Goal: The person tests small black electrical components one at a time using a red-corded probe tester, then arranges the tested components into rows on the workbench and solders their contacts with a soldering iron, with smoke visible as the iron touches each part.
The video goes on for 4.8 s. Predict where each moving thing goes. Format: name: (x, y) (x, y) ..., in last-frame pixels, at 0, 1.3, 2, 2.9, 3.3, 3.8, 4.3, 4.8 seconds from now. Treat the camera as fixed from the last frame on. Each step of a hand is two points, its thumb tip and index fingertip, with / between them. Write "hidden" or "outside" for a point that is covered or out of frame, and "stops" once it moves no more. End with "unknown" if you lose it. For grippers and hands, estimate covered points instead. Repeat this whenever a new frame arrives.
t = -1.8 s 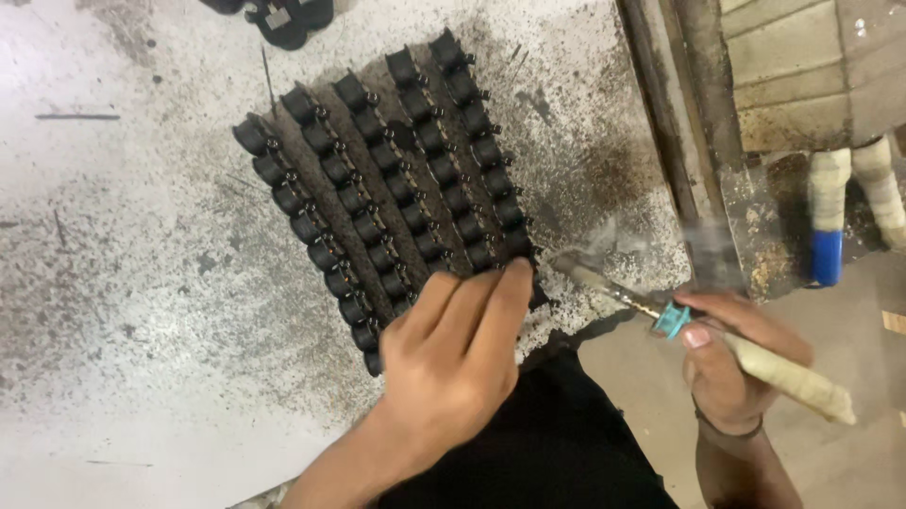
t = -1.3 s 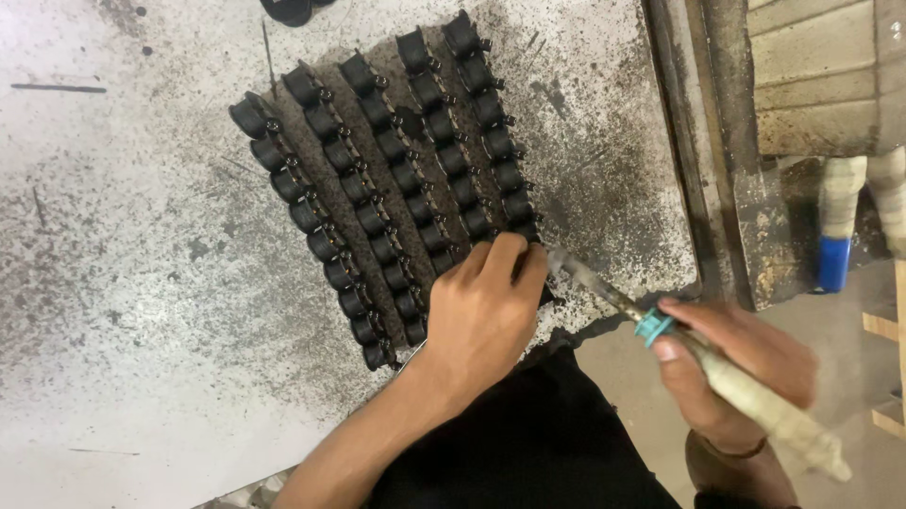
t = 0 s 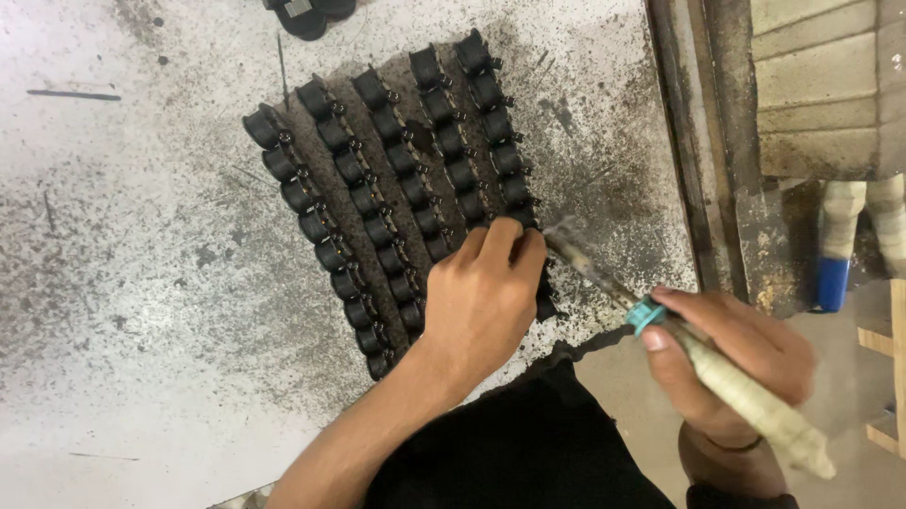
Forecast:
soldering iron with teal collar and taped handle: (687, 346) (738, 273) (666, 263) (674, 194) (676, 200) (666, 203) (705, 149) (676, 140)
thin solder wire: hidden hidden (377, 399) (358, 407) (358, 413) (360, 415) (315, 394) (359, 406)
left hand: (510, 278)/(526, 246) (499, 255)/(531, 208) (493, 218)/(507, 194) (486, 172)/(497, 159) (486, 162)/(495, 151) (493, 177)/(504, 158) (452, 17)/outside (484, 148)/(495, 124)
right hand: (641, 329)/(653, 304) (684, 253)/(682, 222) (632, 253)/(651, 214) (662, 192)/(664, 170) (646, 189)/(662, 163) (628, 191)/(647, 151) (680, 147)/(669, 132) (647, 137)/(657, 105)

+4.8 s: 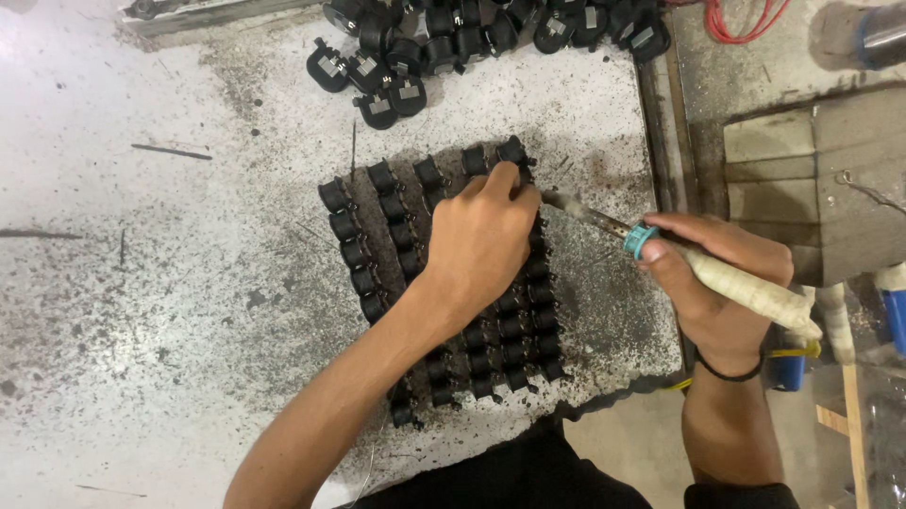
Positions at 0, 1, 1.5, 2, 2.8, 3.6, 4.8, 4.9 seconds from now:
soldering iron with teal collar and taped handle: (679, 262) (679, 214) (673, 218) (663, 214) (797, 387) (765, 317) stops
soldering iron with blue handle: (790, 348) (790, 348) (790, 348) (790, 348) (790, 348) (849, 440) outside outside
thin solder wire: (374, 455) (388, 389) (387, 395) (391, 399) hidden (626, 461) (522, 389) (524, 389)
left hand: (505, 227)/(517, 210) (497, 177)/(508, 167) (499, 185)/(512, 169) (502, 173)/(512, 157) (487, 190)/(494, 187) (612, 463)/(622, 455) (495, 408)/(512, 386) (495, 412)/(509, 388)
right hand: (646, 240)/(654, 216) (652, 200)/(654, 180) (636, 199)/(645, 179) (623, 191)/(635, 166) (800, 390)/(773, 347) (770, 408)/(798, 421) (670, 508)/(671, 460) (670, 499)/(671, 457)

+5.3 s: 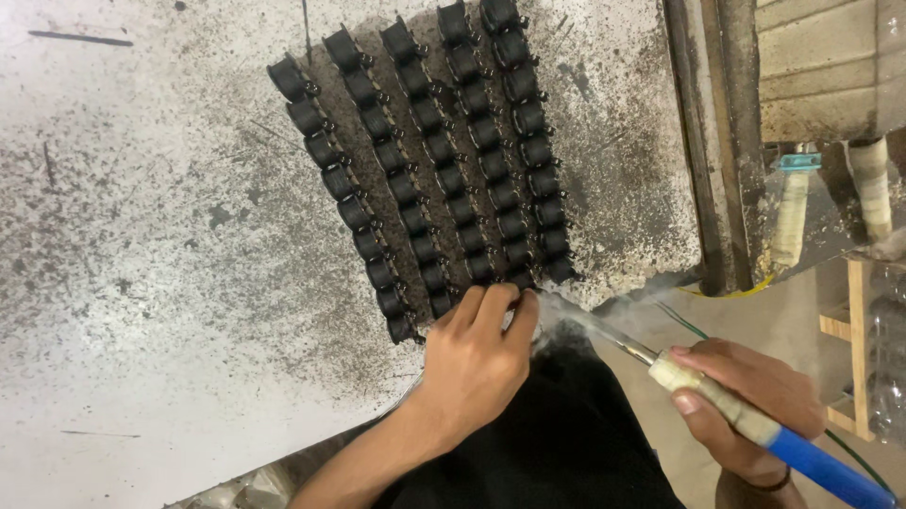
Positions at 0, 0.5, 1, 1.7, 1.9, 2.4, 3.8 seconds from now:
soldering iron with blue handle: (697, 387) (716, 353) (679, 371) (688, 308) (672, 332) (699, 279) (672, 212)
thin solder wire: (530, 287) (530, 277) hidden hidden hidden (519, 212) hidden
left hand: (509, 334)/(524, 301) (482, 309)/(507, 263) (519, 304)/(528, 271) (503, 287)/(511, 247) (512, 284)/(520, 247) (490, 265)/(501, 204) (486, 231)/(501, 193)
right hand: (676, 386)/(683, 343) (712, 356)/(698, 321) (657, 377)/(658, 356) (686, 317)/(683, 290) (658, 348)/(657, 326) (700, 303)/(686, 272) (666, 259)/(676, 232)

